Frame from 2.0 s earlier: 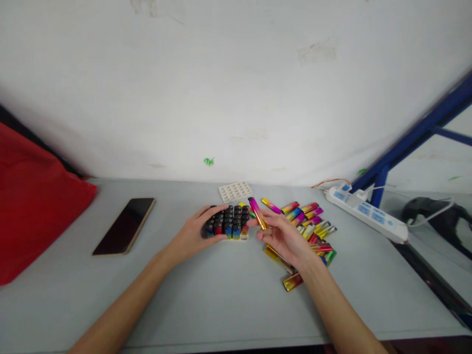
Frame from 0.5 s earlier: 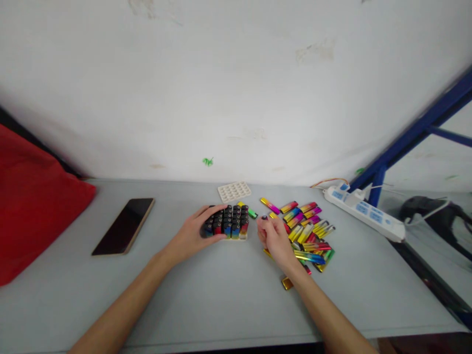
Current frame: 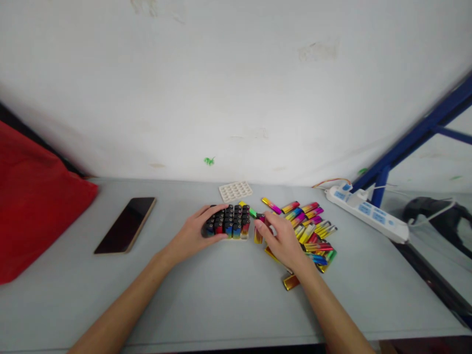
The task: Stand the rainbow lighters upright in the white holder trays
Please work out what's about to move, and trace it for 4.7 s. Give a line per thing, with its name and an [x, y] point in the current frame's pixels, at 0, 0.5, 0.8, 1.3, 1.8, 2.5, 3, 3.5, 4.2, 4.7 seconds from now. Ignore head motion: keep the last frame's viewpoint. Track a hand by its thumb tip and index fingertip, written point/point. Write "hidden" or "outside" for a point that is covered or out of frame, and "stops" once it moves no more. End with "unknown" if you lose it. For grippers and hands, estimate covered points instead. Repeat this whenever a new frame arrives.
white holder tray full of lighters: [231, 223] [231, 223] [231, 223] [231, 223] [231, 223] [205, 211] [208, 193] [221, 182] stops
white holder tray: [236, 191] [236, 191] [236, 191] [236, 191] [236, 191] [238, 198] [240, 222] [235, 223] [242, 220] [248, 228]
magenta and gold lighter: [259, 229] [250, 230] [248, 231] [246, 231] [246, 231] [220, 215] [222, 196] [235, 185] stops
green and gold lighter: [250, 210] [250, 210] [250, 210] [250, 210] [250, 210] [251, 207] [255, 215] [260, 223] [269, 211] [267, 216]
magenta and gold lighter: [271, 206] [271, 206] [271, 206] [271, 206] [271, 206] [280, 214] [287, 221] hidden hidden hidden
left hand: [226, 233]/[228, 207] [226, 233]/[228, 207] [226, 233]/[228, 207] [226, 235]/[227, 207] [227, 236]/[228, 208] [203, 222]/[200, 198] [208, 204]/[202, 181] [219, 198]/[199, 171] [235, 235]/[236, 215] [234, 240]/[244, 214]
right hand: [255, 221]/[263, 234] [247, 233]/[252, 240] [244, 235]/[250, 243] [246, 232]/[252, 242] [261, 214]/[255, 211] [248, 209]/[244, 203] [254, 224]/[247, 225] [260, 226]/[252, 212] [260, 212]/[262, 202] [265, 204]/[259, 214]

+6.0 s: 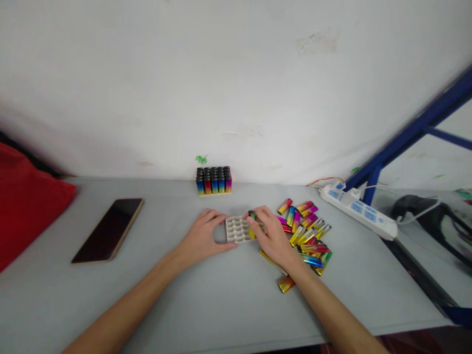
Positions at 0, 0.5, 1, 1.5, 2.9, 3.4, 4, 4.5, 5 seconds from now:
white holder tray: [241, 229] [238, 233] [238, 233] [236, 232] [243, 225] [243, 225] [240, 227] [236, 230] [230, 232]
green and gold lighter: [251, 224] [234, 219] [233, 217] [231, 214] [227, 210] stops
magenta and gold lighter: [282, 222] [282, 222] [282, 222] [282, 222] [266, 210] [267, 218] [256, 217] [238, 220] [228, 221]
left hand: [235, 245]/[232, 222] [236, 247]/[230, 226] [236, 248]/[227, 229] [235, 248]/[224, 231] stops
right hand: [248, 218]/[250, 227] [235, 223]/[233, 220] [231, 220]/[232, 217] [229, 222]/[233, 217] [260, 205]/[259, 209] [255, 211]/[263, 228] [250, 215]/[252, 227] [235, 222]/[234, 222] [227, 224]/[231, 221]

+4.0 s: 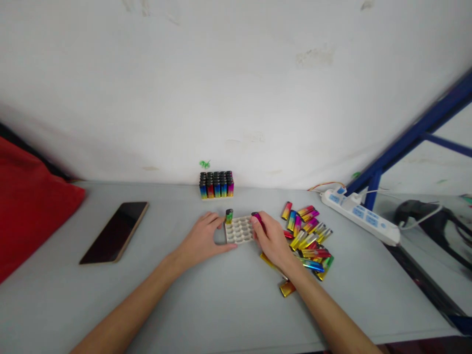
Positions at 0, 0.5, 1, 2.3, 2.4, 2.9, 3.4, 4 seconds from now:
white holder tray: [243, 230] [238, 234] [233, 235] [246, 228] [246, 229] [244, 229] stops
magenta and gold lighter: [258, 220] [240, 223] [230, 224] [231, 219] stops
red and gold lighter: [297, 226] [297, 226] [297, 226] [281, 215] [280, 211] [262, 214] [264, 221] [258, 219]
right hand: [252, 219]/[254, 230] [237, 225]/[236, 225] [229, 228]/[234, 224] [275, 216]/[272, 213] [276, 207]/[278, 206] [261, 215]/[260, 210] [252, 216]/[257, 231] [251, 216]/[253, 226]

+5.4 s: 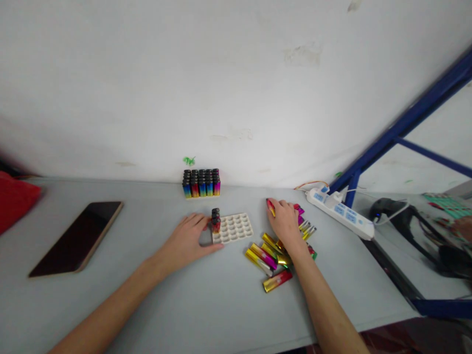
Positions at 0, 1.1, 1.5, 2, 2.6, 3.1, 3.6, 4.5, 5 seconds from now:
red and gold lighter: [271, 207] [249, 224] [238, 224] [219, 233] [218, 235] [213, 235] stops
blue and gold lighter: [278, 220] [278, 220] [278, 220] [278, 220] [278, 220] [273, 215] [262, 212] [248, 222] [225, 236]
right hand: [270, 209]/[268, 201] [238, 217]/[242, 232] [232, 221]/[236, 228] [220, 231]/[224, 234] [222, 229]/[227, 226] [270, 217]/[272, 210] [255, 209]/[253, 209] [240, 217]/[244, 226] [226, 232]/[227, 236]

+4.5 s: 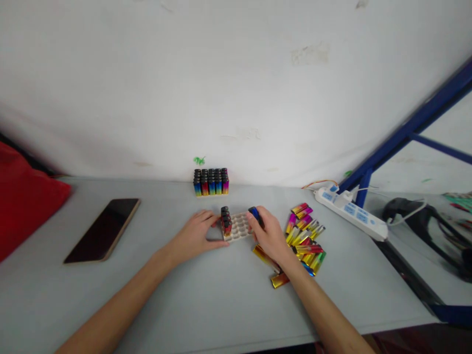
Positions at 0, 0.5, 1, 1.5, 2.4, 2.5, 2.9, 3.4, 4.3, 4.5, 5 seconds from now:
blue and gold lighter: [256, 216] [235, 228] [231, 232] [221, 234] stops
magenta and gold lighter: [304, 212] [304, 212] [304, 212] [299, 211] [291, 209] [293, 209] [289, 206] [255, 215] [253, 224] [251, 221] [237, 214]
left hand: [229, 244]/[219, 229] [229, 244]/[221, 229] [228, 242]/[219, 231] [228, 242]/[218, 230] [219, 241]/[215, 231] [219, 241]/[216, 231] [218, 242]/[215, 231] [224, 244]/[216, 230] stops
right hand: [248, 213]/[251, 223] [234, 227]/[235, 231] [226, 239]/[230, 233] [279, 205]/[279, 204] [287, 209]/[285, 202] [289, 209]/[289, 201] [287, 210]/[285, 197] [246, 214]/[251, 226] [243, 220]/[251, 235] [241, 218]/[247, 231] [235, 215]/[237, 223]

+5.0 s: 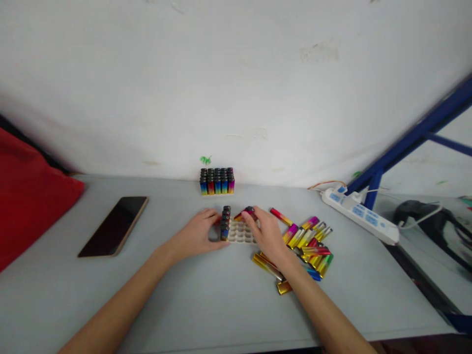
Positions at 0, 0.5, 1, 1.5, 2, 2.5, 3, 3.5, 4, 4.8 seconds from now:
magenta and gold lighter: [245, 213] [235, 213] stops
red and gold lighter: [281, 216] [281, 216] [278, 214] [269, 212] [263, 220] [243, 227] [235, 218] stops
magenta and gold lighter: [290, 233] [290, 233] [290, 233] [290, 233] [290, 233] [290, 233] [290, 233] [283, 224] [277, 217] [262, 224]
right hand: [241, 214]/[243, 222] [239, 220]/[236, 218] [280, 216]/[277, 212] [267, 202]/[264, 218] [262, 205]/[258, 228] [241, 221]/[240, 220] [235, 220]/[233, 218] [274, 213]/[277, 212] [276, 220]/[274, 212] [257, 209]/[261, 230]

